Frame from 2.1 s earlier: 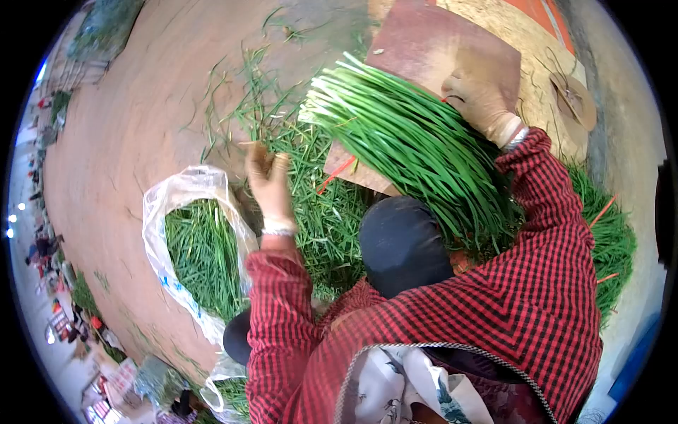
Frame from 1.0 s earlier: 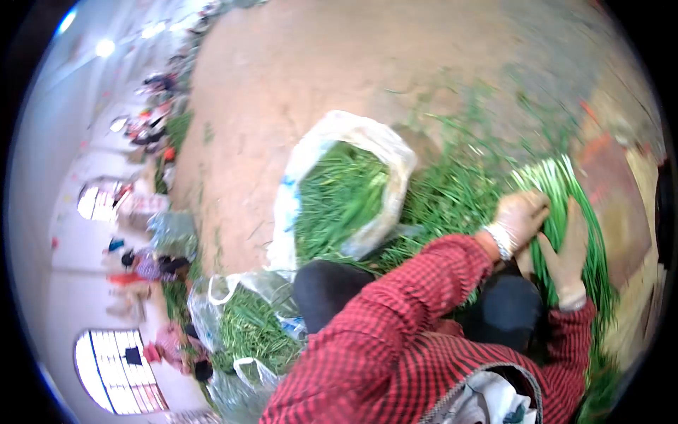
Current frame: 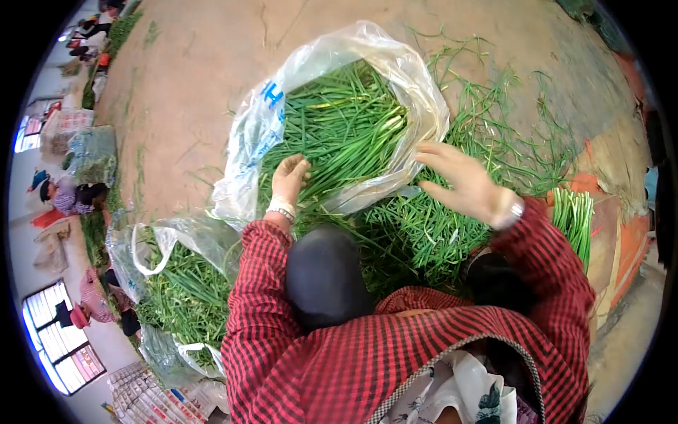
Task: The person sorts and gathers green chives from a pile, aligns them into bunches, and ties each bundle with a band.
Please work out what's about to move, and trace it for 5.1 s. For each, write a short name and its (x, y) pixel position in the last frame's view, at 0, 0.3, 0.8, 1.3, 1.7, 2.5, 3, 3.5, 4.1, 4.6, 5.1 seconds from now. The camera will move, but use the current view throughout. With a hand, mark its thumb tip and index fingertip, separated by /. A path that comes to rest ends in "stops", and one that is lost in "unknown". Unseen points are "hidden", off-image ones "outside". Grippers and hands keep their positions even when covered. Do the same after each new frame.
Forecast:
bunch of green chives: hidden hidden hidden hidden (366, 148) (348, 140) (326, 145) (325, 156) (337, 114) (487, 217) (482, 168)
left hand: (306, 162)/(303, 157) (368, 154)/(343, 108) (370, 171)/(361, 124) (375, 160)/(375, 125) (373, 153)/(367, 135) (367, 151)/(344, 109) (332, 125)/(321, 104) (323, 127)/(320, 119) (306, 73)/(282, 26) (426, 146)/(455, 141) (480, 167)/(509, 167)
right hand: (428, 185)/(422, 155) (394, 178)/(398, 177) (386, 122)/(400, 109) (388, 146)/(398, 135) (392, 106)/(396, 113) (365, 94)/(370, 97) (399, 110)/(397, 115) (370, 161)/(370, 133) (444, 145)/(417, 45) (481, 241)/(489, 194) (472, 184)/(491, 157)

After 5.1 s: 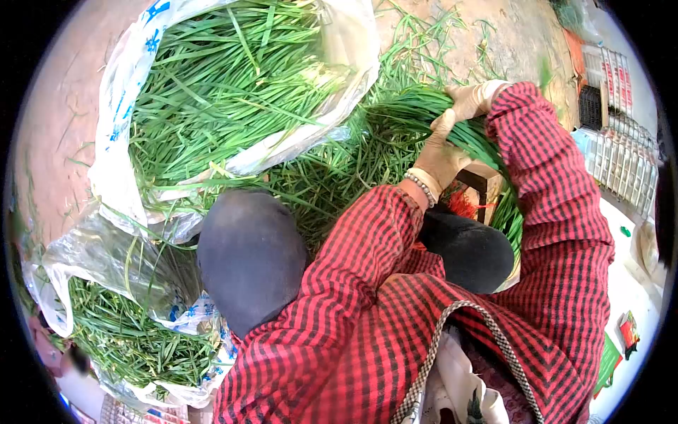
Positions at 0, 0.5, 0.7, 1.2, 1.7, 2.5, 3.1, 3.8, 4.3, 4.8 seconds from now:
bunch of green chives: (440, 111) (461, 123) (472, 110) (443, 188) (422, 338) (347, 378) (343, 369) (356, 355) (333, 355) (339, 352)
left hand: (443, 112)/(470, 113) (514, 161)/(519, 156) (492, 169)/(500, 179) (460, 167)/(462, 168) (381, 393)/(390, 360) (331, 418)/(332, 402) (329, 409)/(329, 396) (324, 392)/(336, 362) (283, 387)/(323, 368) (292, 383)/(323, 355)
right hand: (435, 132)/(441, 98) (465, 138)/(467, 119) (481, 146)/(482, 134) (473, 208)/(459, 194) (580, 227)/(558, 192) (517, 172)/(500, 160) (426, 307)/(420, 283) (430, 378)/(441, 377) (474, 239)/(478, 217) (338, 308)/(337, 276)

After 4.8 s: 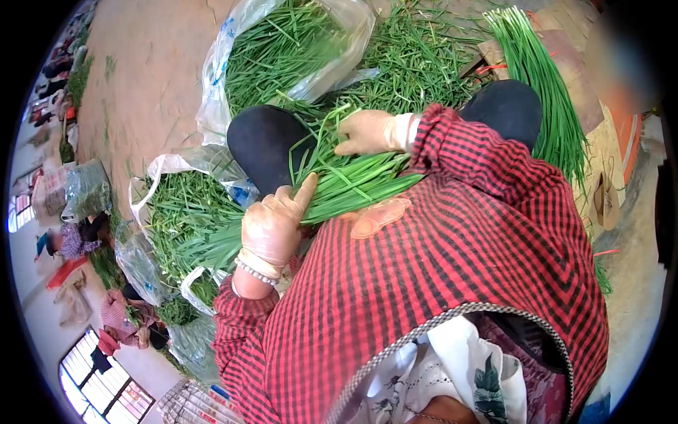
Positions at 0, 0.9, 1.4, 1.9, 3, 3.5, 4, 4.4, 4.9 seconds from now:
bunch of green chives: (334, 189) (339, 182) (342, 186) (315, 166) (313, 163) (323, 163) (332, 165) (328, 159) (336, 160)
left hand: (288, 219)/(310, 175) (295, 219)/(308, 177) (294, 219)/(312, 182) (292, 223)/(292, 198) (310, 220)/(309, 199) (317, 223)/(317, 199) (320, 225)/(322, 197) (310, 221)/(312, 179) (325, 221)/(325, 177)
right hand: (339, 152)/(349, 139) (396, 100)/(383, 67) (440, 72)/(444, 63) (381, 90)/(373, 91) (447, 9)/(450, 10) (351, 76)/(354, 84) (385, 105)/(382, 95) (415, 31)/(417, 26) (366, 46)/(358, 33)

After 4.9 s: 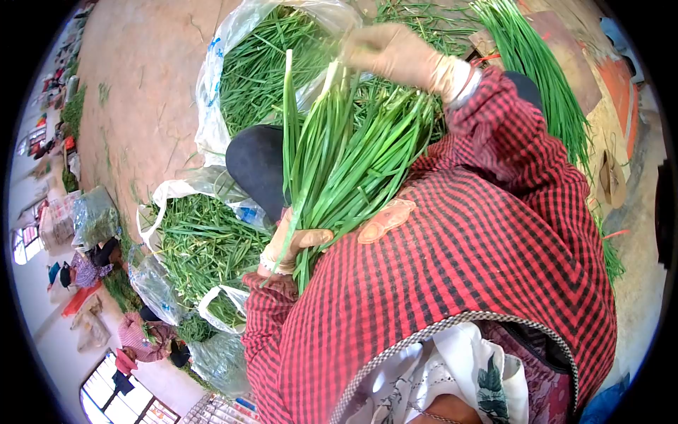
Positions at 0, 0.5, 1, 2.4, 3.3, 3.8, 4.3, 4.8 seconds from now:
bunch of green chives: (337, 175) (331, 176) (333, 174) (301, 147) (331, 140) (309, 148) (322, 160) (330, 160)
left hand: (332, 237)/(328, 192) (328, 235)/(322, 191) (329, 238)/(326, 189) (287, 205)/(327, 192) (323, 215)/(346, 187) (300, 226)/(325, 197) (313, 239)/(327, 206) (320, 238)/(327, 195)
right hand: (354, 56)/(344, 43) (352, 94)/(328, 67) (348, 108)/(343, 93) (373, 100)/(339, 35) outside (409, 43)/(394, 25) (410, 21)/(408, 32) (381, 61)/(370, 62)

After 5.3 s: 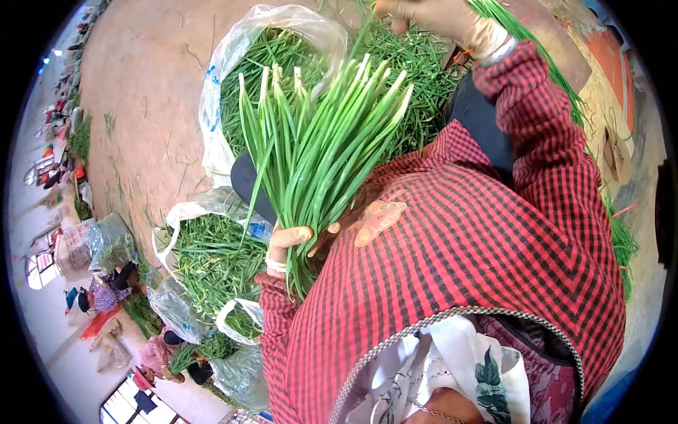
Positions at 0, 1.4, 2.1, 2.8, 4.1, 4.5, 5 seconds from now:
bunch of green chives: (312, 164) (305, 162) (269, 131) (402, 55) (404, 72) (449, 51) (431, 75)
left hand: (304, 231)/(321, 199) (303, 244)/(316, 199) (287, 191)/(299, 158) (410, 96)/(370, 50) (262, 58)/(260, 51) (290, 110)/(280, 101) (322, 40)/(322, 32)
right hand: (389, 4)/(382, 7) (333, 114)/(317, 107) (358, 130)/(328, 110) (379, 25)/(370, 21) (401, 91)/(386, 68) (446, 73)/(426, 55) (429, 102)/(407, 77)

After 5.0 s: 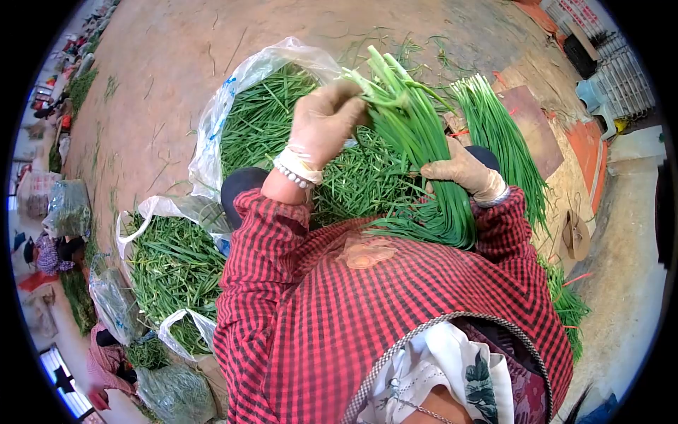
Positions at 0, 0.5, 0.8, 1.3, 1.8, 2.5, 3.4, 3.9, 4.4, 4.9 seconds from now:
bunch of green chives: (429, 148) (461, 137) (436, 144) (443, 146) (421, 153) (414, 148) (367, 167) (281, 112) (435, 9) (539, 120)
left hand: (360, 97)/(361, 90) (255, 138)/(250, 136) (373, 91)/(370, 94) (301, 98)/(292, 92) (281, 72)/(281, 73) (273, 80)/(269, 78) (328, 79)/(350, 68) (167, 35)/(192, 16) outside (488, 104)/(476, 104)
right hand: (423, 169)/(409, 146) (454, 157)/(443, 129) (426, 165)/(417, 142) (440, 169)/(426, 135) (419, 177)/(411, 145) (409, 169)/(408, 129) (349, 111)/(352, 48) (409, 165)/(404, 136) (415, 66)/outside (523, 106)/(524, 86)

